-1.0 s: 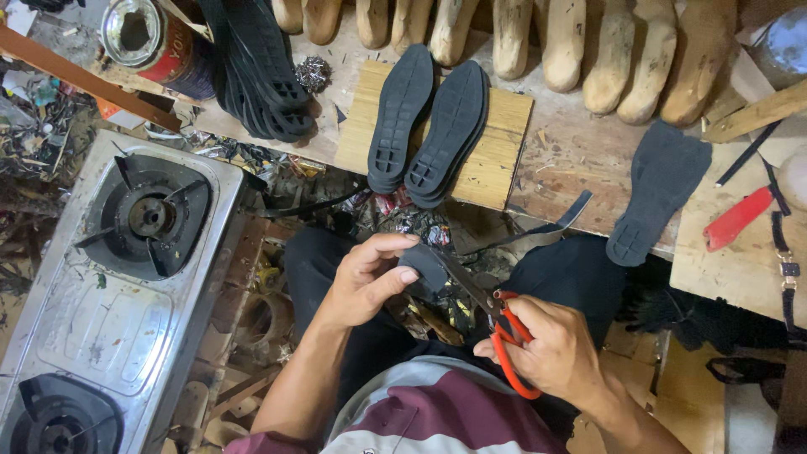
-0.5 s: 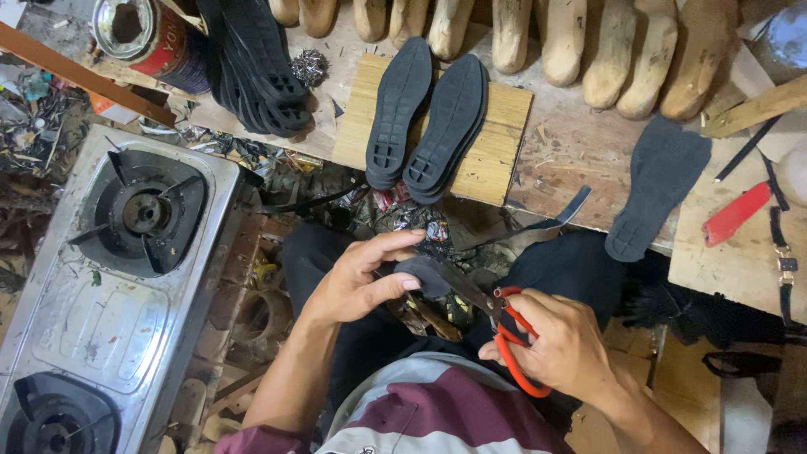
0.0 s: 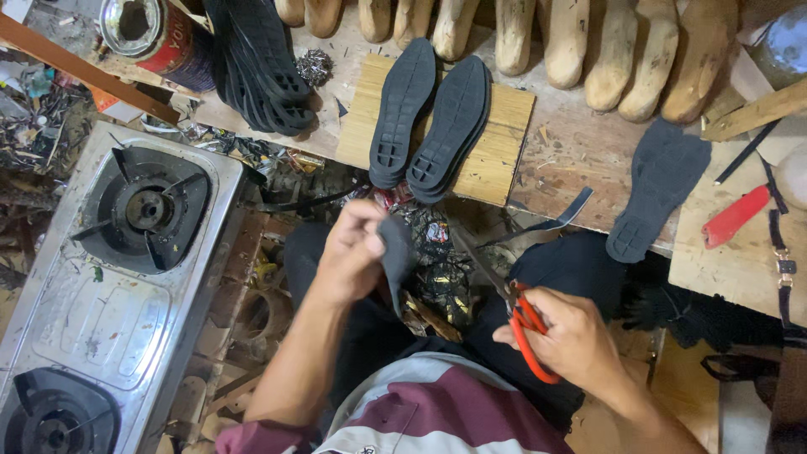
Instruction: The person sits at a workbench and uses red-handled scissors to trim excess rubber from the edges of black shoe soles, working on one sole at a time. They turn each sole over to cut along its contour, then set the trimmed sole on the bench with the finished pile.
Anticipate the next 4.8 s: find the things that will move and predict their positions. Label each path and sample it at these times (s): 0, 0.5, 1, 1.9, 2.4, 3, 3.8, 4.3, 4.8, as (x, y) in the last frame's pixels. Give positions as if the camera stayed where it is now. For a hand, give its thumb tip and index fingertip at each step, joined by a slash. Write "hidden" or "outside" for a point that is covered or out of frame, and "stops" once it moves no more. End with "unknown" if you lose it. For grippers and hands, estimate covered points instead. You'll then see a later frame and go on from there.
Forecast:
red-handled scissors: (512, 300) (482, 299) (488, 285) (506, 287) (508, 288) (492, 283) (488, 310) (481, 301) (516, 293)
black rubber shoe sole: (395, 259) (434, 279) (430, 289) (411, 285) (379, 226) (367, 228) (383, 229) (401, 241) (407, 188)
left hand: (378, 234)/(383, 208) (391, 218)/(413, 199) (429, 247)/(438, 239) (419, 263)/(429, 263) (389, 230)/(383, 207) (403, 242)/(392, 227) (406, 255)/(408, 234) (418, 265)/(418, 239) (404, 215)/(403, 174)
right hand: (497, 336)/(525, 316) (461, 328)/(477, 313) (475, 311)/(507, 278) (501, 320)/(527, 286) (490, 312)/(520, 294) (479, 314)/(513, 289) (471, 333)/(487, 310) (464, 320)/(492, 303) (504, 319)/(515, 310)

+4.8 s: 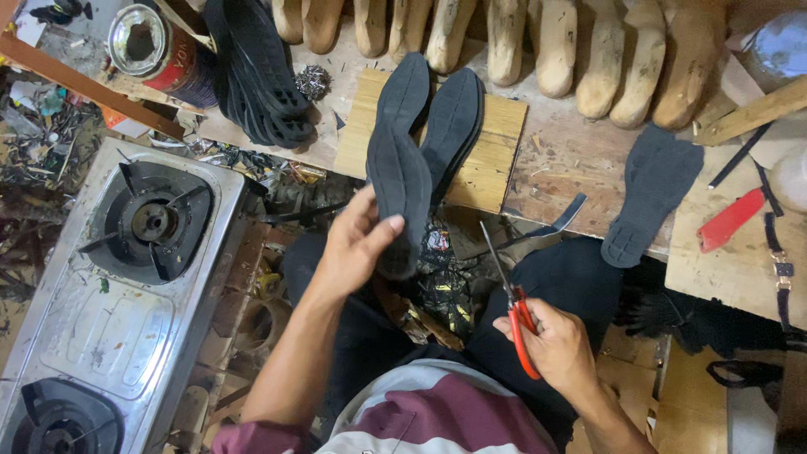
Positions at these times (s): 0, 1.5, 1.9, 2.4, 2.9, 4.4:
red-handled scissors: (513, 299) (495, 312) (493, 310) (491, 309) stops
black rubber shoe sole: (398, 195) (462, 126) (464, 137) (464, 137) (464, 137) hidden
stack of black soles: (402, 98) (402, 98) (402, 98) (405, 123) (398, 123) (412, 105)
stack of black soles: (451, 126) (451, 126) (451, 126) (451, 126) (451, 126) (407, 117)
left hand: (399, 223)/(398, 183) (438, 188)/(449, 146) (448, 185)/(437, 149) (395, 194)/(387, 154) (385, 180)/(373, 141) (406, 121)/(407, 103)
right hand: (502, 325)/(512, 316) (489, 328)/(511, 310) (489, 327)/(509, 308) (484, 326)/(506, 307) stops

